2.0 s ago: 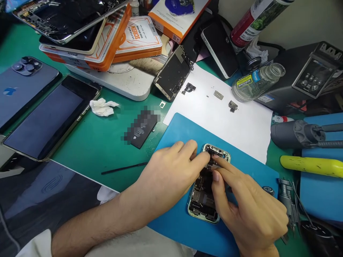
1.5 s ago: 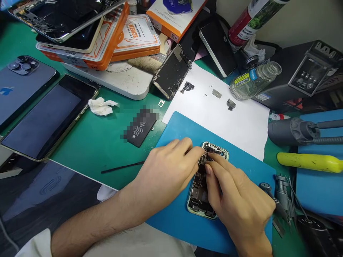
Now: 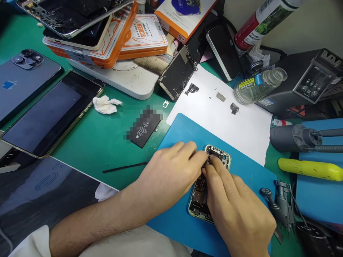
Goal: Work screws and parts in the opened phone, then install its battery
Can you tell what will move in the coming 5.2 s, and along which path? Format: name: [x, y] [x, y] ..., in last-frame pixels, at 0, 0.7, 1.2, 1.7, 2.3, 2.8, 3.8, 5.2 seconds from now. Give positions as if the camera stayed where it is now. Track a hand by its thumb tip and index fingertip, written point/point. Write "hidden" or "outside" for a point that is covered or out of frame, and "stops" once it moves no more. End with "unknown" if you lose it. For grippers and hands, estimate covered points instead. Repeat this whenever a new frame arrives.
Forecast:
left hand: [195, 158]/[202, 155] [196, 157]/[203, 157] [200, 162]/[208, 157] [198, 161]/[208, 154] [199, 161]/[207, 155] [198, 156]/[199, 161] [196, 157]/[198, 164] [215, 171]/[216, 160]
right hand: [210, 174]/[208, 164] [222, 175]/[222, 174] [219, 174]/[222, 174] [212, 173]/[216, 170] [214, 177]/[209, 170] [217, 174]/[218, 174] [215, 179]/[207, 173] [237, 188]/[230, 173]

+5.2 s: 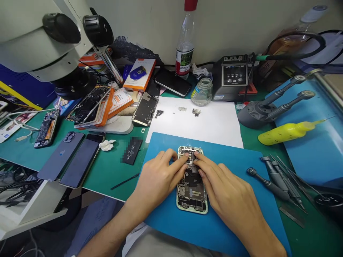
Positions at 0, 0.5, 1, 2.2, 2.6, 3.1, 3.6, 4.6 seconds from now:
dual-lens camera module: [159, 113] [159, 113] hidden [203, 166] [204, 154] [198, 156] stops
left hand: [183, 163]/[187, 155] [180, 162]/[184, 157] [167, 111]/[164, 100] [219, 166]/[216, 163] [173, 150]/[180, 143] [181, 165]/[189, 154] [181, 164]/[189, 154] [182, 167]/[192, 157]
right hand: [205, 172]/[196, 161] [207, 171]/[195, 160] [213, 175]/[203, 161] [222, 188]/[226, 191] [209, 168]/[213, 160] [203, 165]/[202, 157] [206, 163]/[202, 154] [201, 162]/[204, 155]

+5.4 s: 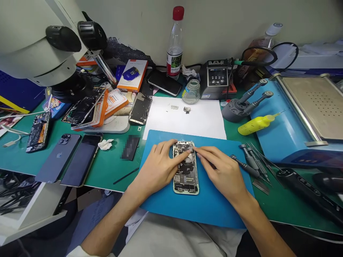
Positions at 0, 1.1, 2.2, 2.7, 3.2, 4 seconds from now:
dual-lens camera module: [191, 148] [192, 147] hidden hidden hidden [165, 147]
left hand: [173, 159]/[189, 150] [193, 149]/[193, 140] [193, 144]/[191, 143] [192, 140]/[190, 142] [193, 143]/[191, 144] [157, 147]/[162, 146]
right hand: [197, 158]/[195, 149] [210, 153]/[203, 145] [205, 163]/[196, 151] [203, 161]/[194, 149] [202, 157]/[191, 153] [194, 147]/[199, 152]

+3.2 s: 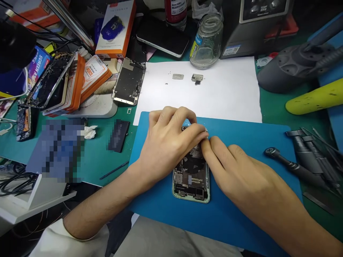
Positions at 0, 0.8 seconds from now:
left hand: [204, 129]/[201, 130] [144, 138]/[151, 136]
right hand: [220, 152]/[201, 144] [206, 135]/[214, 142]

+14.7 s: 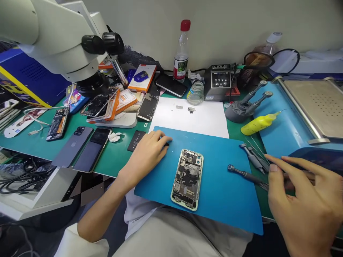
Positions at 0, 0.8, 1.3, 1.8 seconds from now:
opened mint-green iPhone body: [188, 179] [188, 179] [183, 173] [251, 189]
dual-lens camera module: [168, 142] [166, 156] [158, 150] [157, 150]
left hand: [166, 145]/[170, 141] [167, 151]/[169, 150] [160, 149]/[161, 148] [160, 149]/[161, 147]
right hand: [268, 163]/[269, 155] [213, 178]/[210, 167] [176, 178]/[192, 158] [287, 197]/[236, 152]

